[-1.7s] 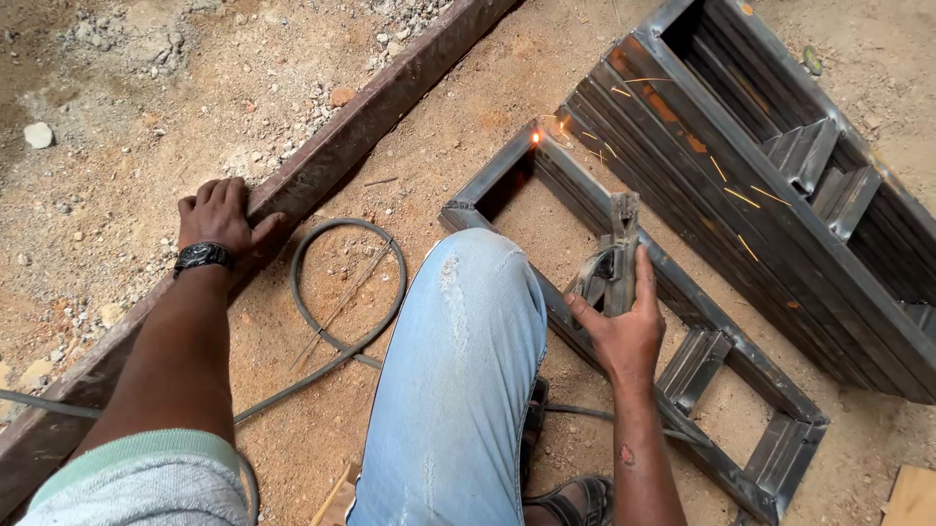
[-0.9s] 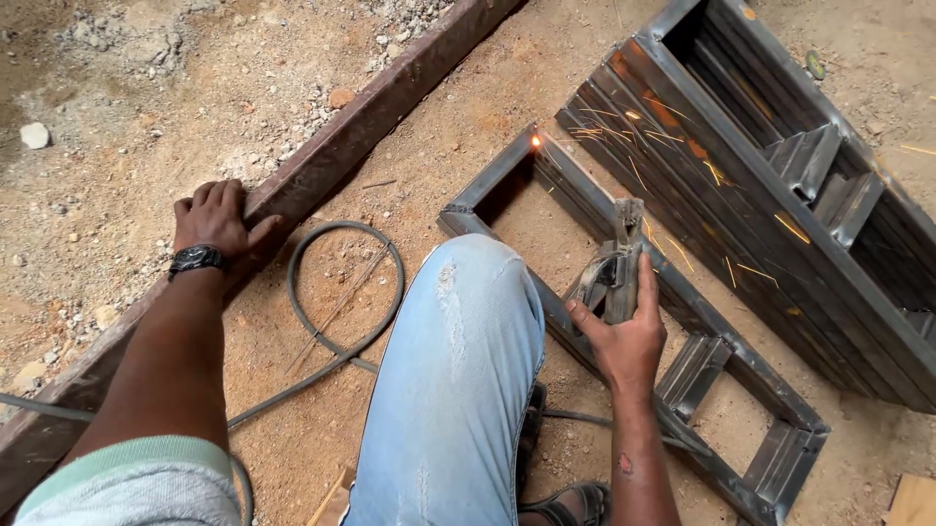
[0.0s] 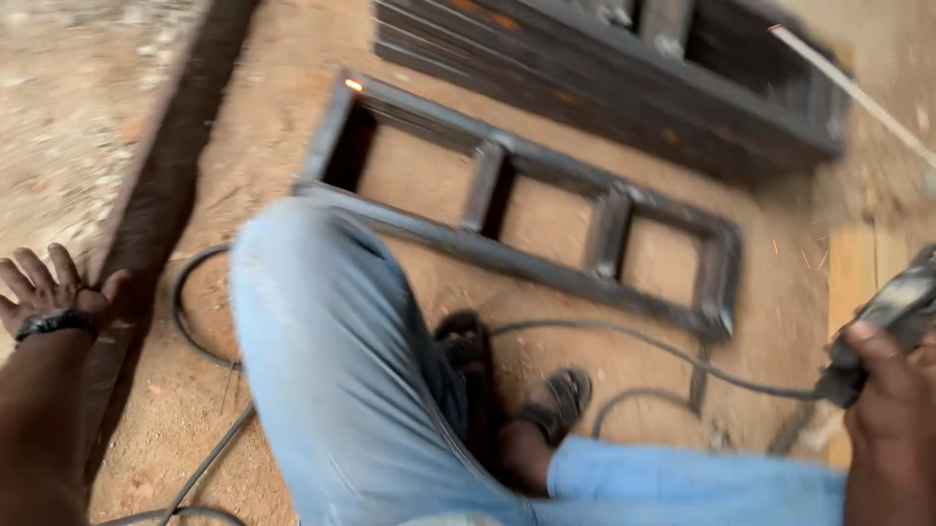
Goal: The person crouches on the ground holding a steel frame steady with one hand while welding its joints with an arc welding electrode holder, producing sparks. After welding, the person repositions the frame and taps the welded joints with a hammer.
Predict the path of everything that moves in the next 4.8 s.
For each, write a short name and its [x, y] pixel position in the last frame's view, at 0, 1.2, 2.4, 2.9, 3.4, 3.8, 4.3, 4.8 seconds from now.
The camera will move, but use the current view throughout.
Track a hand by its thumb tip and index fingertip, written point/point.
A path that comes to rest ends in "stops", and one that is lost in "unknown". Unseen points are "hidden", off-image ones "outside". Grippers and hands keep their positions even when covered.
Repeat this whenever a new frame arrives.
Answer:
welding electrode holder: [892, 314] outside outside outside [916, 401] [899, 433] [905, 442] [897, 427]
ladder-like steel tube frame: [529, 205] [504, 198] [550, 153] [547, 146] [573, 148] [557, 143] [532, 147] [528, 145]
left hand: [128, 268]/[55, 236] [518, 271]/[529, 237] [607, 160]/[596, 108] [595, 153]/[596, 98] [586, 148]/[598, 83] [475, 100]/[494, 13] [466, 67]/[446, 10] [461, 65]/[437, 22]
right hand: [860, 337]/[858, 333] outside outside outside [895, 393]/outside [898, 436]/outside [874, 436]/[929, 425] [859, 423]/[929, 422]

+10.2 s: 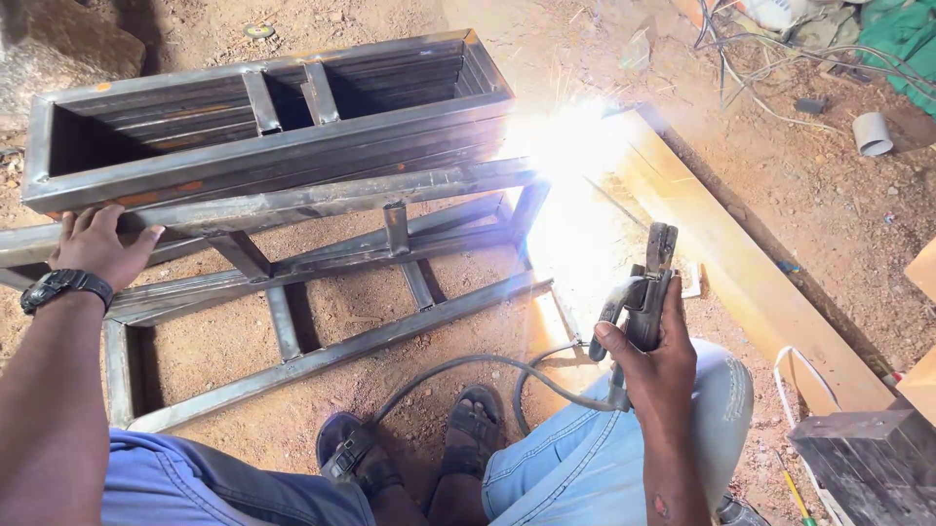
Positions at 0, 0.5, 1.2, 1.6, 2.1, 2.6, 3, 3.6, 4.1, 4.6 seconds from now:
welding electrode holder: [645, 302] [647, 304] [648, 304] [648, 304] [650, 307] [649, 307] [652, 304] [649, 304] [649, 305] [498, 305]
right hand: [601, 327]/[669, 277] [605, 329]/[673, 280] [606, 329]/[673, 279] [604, 329]/[671, 280] [609, 331]/[676, 279] [606, 331]/[675, 280] [611, 329]/[679, 279] [606, 331]/[673, 280] [606, 327]/[668, 277] [493, 334]/[506, 309]

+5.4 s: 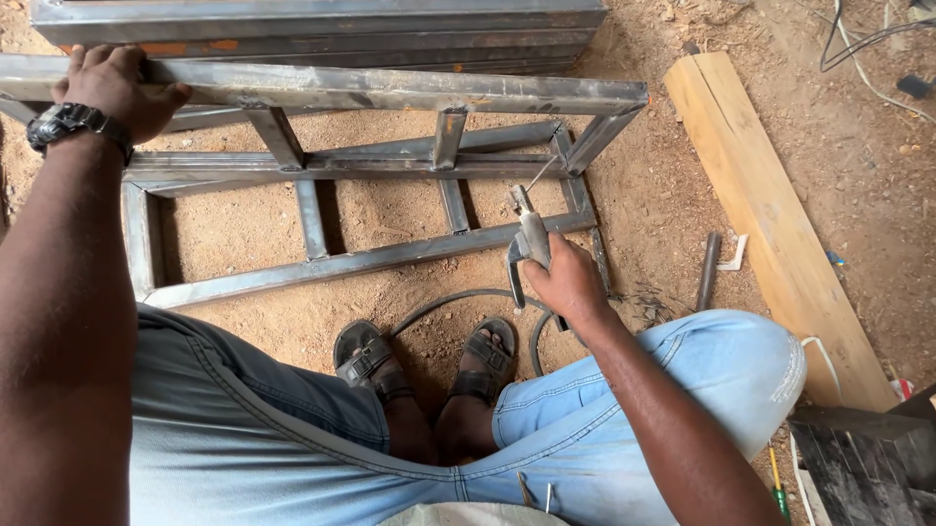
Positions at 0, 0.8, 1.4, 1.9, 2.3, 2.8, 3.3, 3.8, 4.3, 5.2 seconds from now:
welding electrode holder: [532, 243] [537, 236] [529, 233] [534, 238] [530, 236] [498, 256] stops
left hand: [186, 95]/[146, 66] [187, 97]/[142, 56] [185, 94]/[141, 58] [184, 96]/[138, 52] [184, 94]/[141, 59] [182, 93]/[137, 54] stops
right hand: [531, 260]/[543, 258] [531, 256]/[549, 244] [525, 255]/[539, 239] [530, 259]/[549, 248] [526, 260]/[541, 242] [490, 282]/[502, 269] [501, 278]/[521, 256] [504, 280]/[523, 263] [499, 276]/[514, 256] [503, 281]/[523, 263]

